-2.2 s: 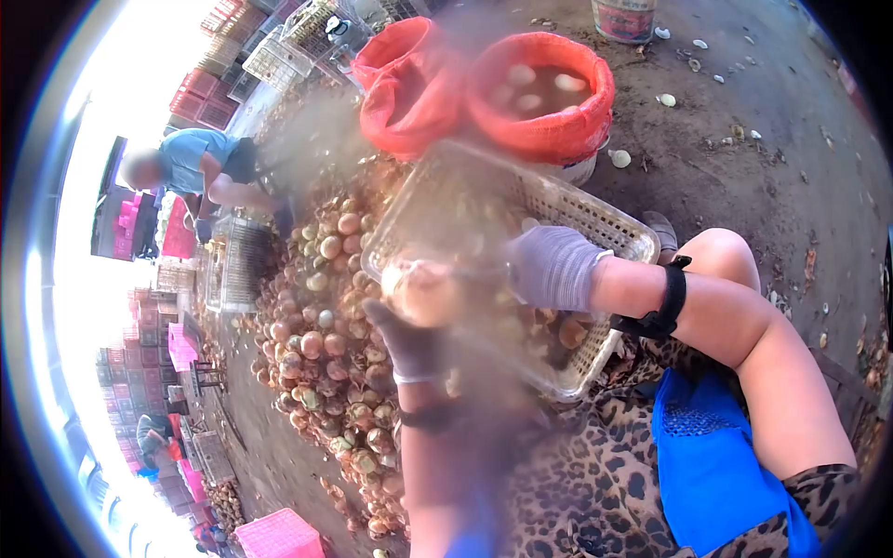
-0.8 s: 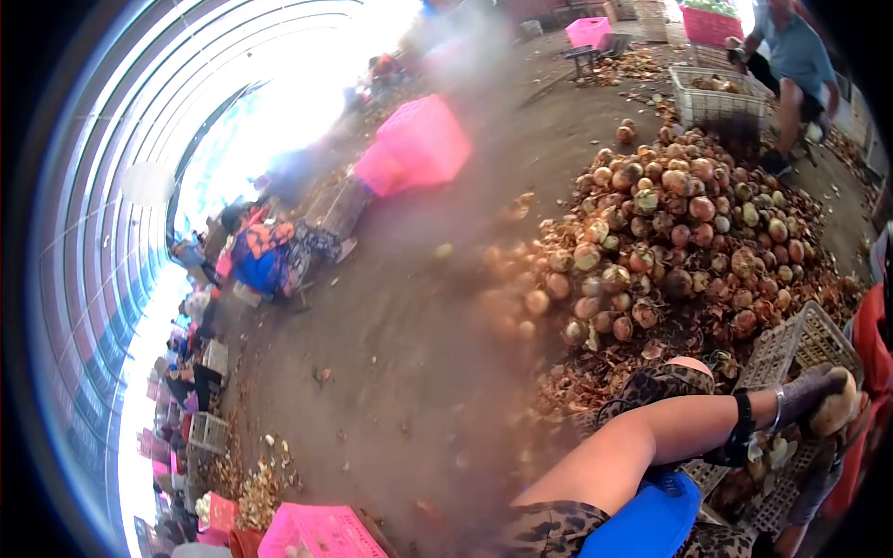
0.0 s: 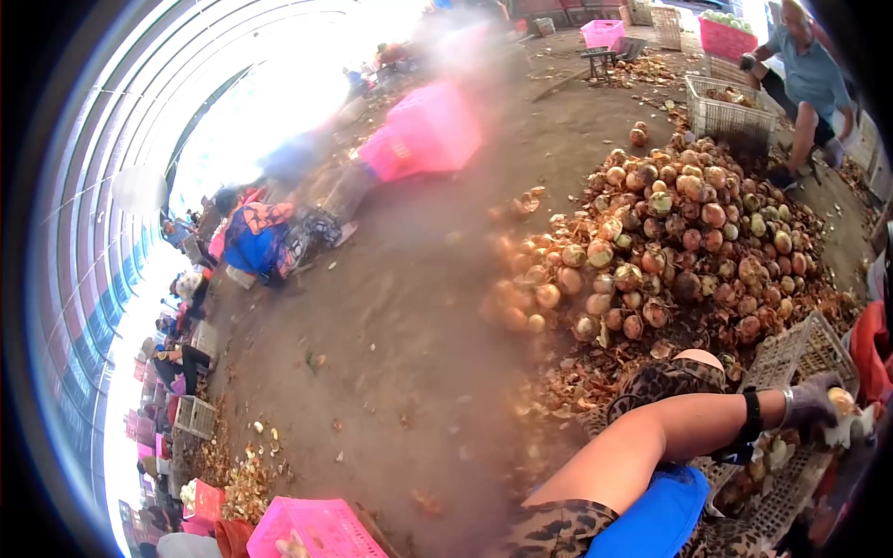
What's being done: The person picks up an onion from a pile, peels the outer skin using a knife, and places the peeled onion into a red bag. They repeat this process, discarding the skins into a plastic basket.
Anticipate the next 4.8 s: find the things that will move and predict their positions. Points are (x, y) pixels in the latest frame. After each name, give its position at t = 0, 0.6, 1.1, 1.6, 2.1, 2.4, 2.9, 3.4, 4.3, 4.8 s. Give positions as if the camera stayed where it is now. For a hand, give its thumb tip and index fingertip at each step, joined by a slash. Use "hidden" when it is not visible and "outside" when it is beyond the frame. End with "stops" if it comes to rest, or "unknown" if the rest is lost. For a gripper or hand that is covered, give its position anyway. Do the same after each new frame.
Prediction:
large onion: (839, 405) (848, 409) (855, 433) (852, 452) (859, 422) (868, 419) hidden hidden (855, 455) hidden
curved peeling knife: hidden hidden (851, 439) (832, 459) (836, 459) hidden hidden hidden hidden hidden
left hand: (835, 413)/(846, 391) (857, 358)/(857, 379) (865, 430)/(858, 421) (856, 457)/(857, 439) (862, 420)/(858, 423) unknown
right hand: (843, 423)/(844, 413) (854, 440)/(852, 430) unknown

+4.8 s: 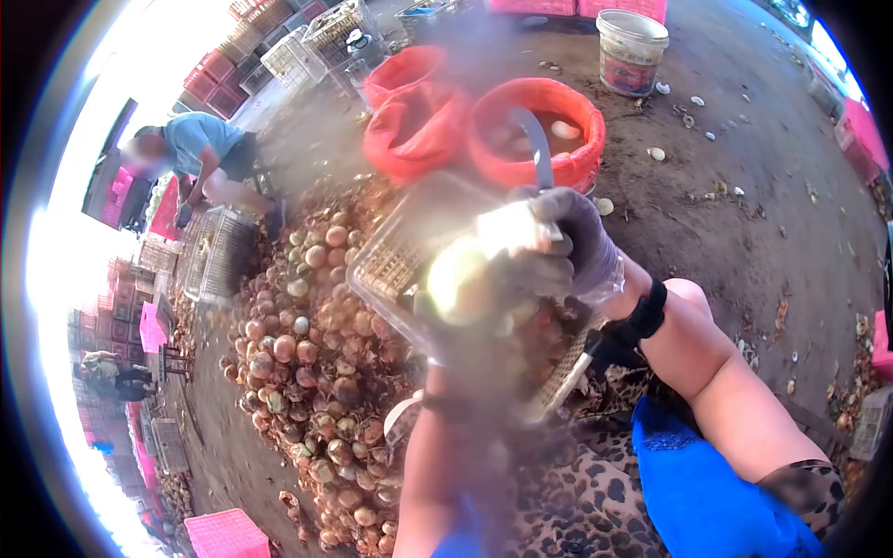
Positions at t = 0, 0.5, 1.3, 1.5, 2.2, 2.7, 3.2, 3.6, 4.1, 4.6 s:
large onion: (465, 282) (423, 270) (407, 289) (424, 288) (471, 282) (459, 310) (469, 324) (438, 286) (428, 281) (411, 284)
curved peeling knife: (540, 156) (450, 281) (456, 196) (466, 254) (486, 209) (484, 216) (482, 223) (502, 201) (452, 261) hidden
left hand: (473, 269)/(519, 234) (396, 276)/(433, 247) (359, 302)/(419, 244) (361, 304)/(424, 253) (452, 275)/(480, 260) (401, 266)/(473, 253) (417, 282)/(474, 276) (405, 296)/(453, 265) (451, 295)/(411, 261) (411, 303)/(434, 257)
right hand: (525, 253)/(524, 248) (466, 285)/(456, 266) (478, 261)/(457, 210) (476, 290)/(451, 246) (485, 260)/(475, 250) (493, 294)/(473, 258) (489, 283)/(481, 277) (490, 263)/(488, 255) (476, 292)/(455, 262) (491, 254)/(476, 241)

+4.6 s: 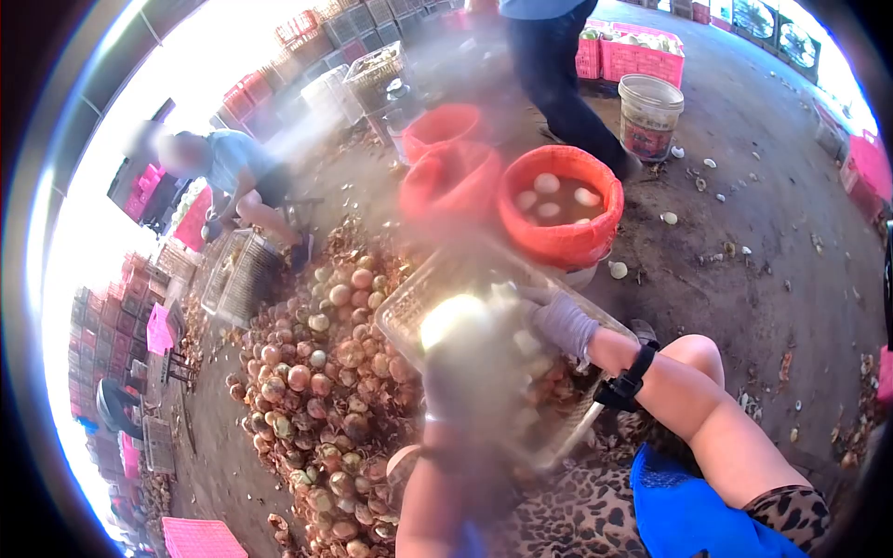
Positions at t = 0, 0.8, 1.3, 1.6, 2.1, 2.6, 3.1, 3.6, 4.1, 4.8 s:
large onion: (456, 328) (437, 328) (479, 299) (480, 328) (447, 314) (462, 325) (436, 328) (468, 325) (467, 333) (461, 336)
curved peeling knife: hidden hidden (519, 260) (512, 261) (500, 262) (463, 288) (477, 311) (490, 334) hidden hidden
left hand: (460, 342)/(475, 307) (439, 340)/(457, 301) (458, 320)/(481, 295) (483, 317)/(498, 307) (406, 328)/(460, 293) (430, 330)/(477, 302) (399, 353)/(434, 303) (456, 340)/(457, 293) (487, 344)/(452, 299) (439, 358)/(437, 303)
right hand: (520, 309)/(507, 296) (500, 320)/(487, 287) (522, 290)/(509, 280) (510, 322)/(512, 305) (511, 302)/(507, 273) (489, 321)/(475, 285) (534, 277)/(527, 256) (511, 345)/(491, 295) (517, 312)/(500, 296) (524, 300)/(519, 272)

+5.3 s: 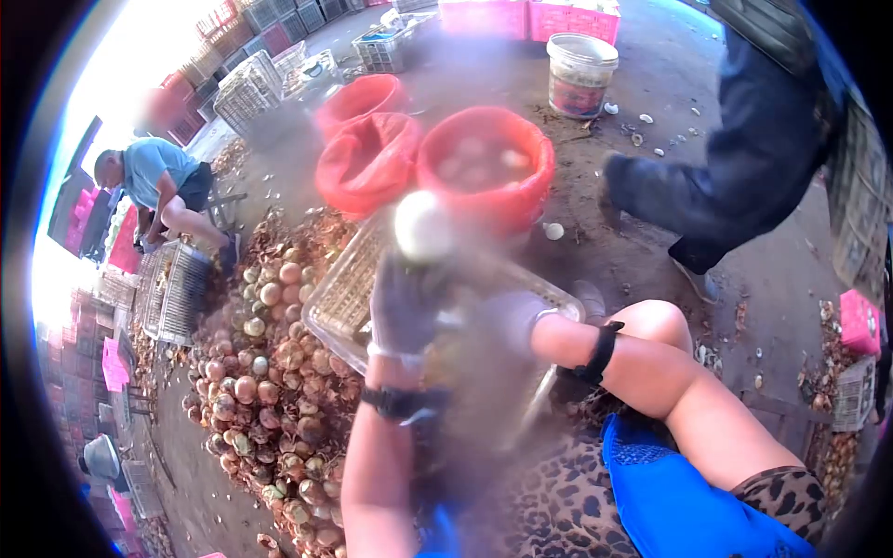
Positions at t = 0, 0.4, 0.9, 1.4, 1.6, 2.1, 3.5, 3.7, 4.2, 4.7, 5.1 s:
large onion: (421, 226) (497, 146) stops
curved peeling knife: (458, 319) (455, 320) (431, 355) (398, 358) (360, 352) (415, 317) (415, 286) (415, 283) (414, 270) (415, 292) (432, 262)
small onion: hidden hidden hidden (345, 424) (330, 397) (380, 334) (390, 334) (392, 326) (392, 319) (397, 325) (361, 336)
left hand: (409, 259)/(422, 238) (253, 380)/(267, 361) (326, 469)/(324, 470) (336, 419)/(349, 408) (334, 394)/(343, 378) (403, 346)/(378, 311) (369, 321)/(376, 313) (373, 315)/(378, 309) (379, 308)/(387, 307) (408, 331)/(377, 305) (319, 330)/(375, 302)
right hand: (490, 343)/(475, 306) (475, 332)/(463, 304) (449, 363)/(431, 344) (413, 374)/(410, 355) (384, 376)/(374, 351) (421, 330)/(419, 331) (410, 332)/(402, 330) (411, 332)/(409, 326) (419, 335)/(407, 303) (427, 324)/(419, 305) (434, 333)/(424, 330)

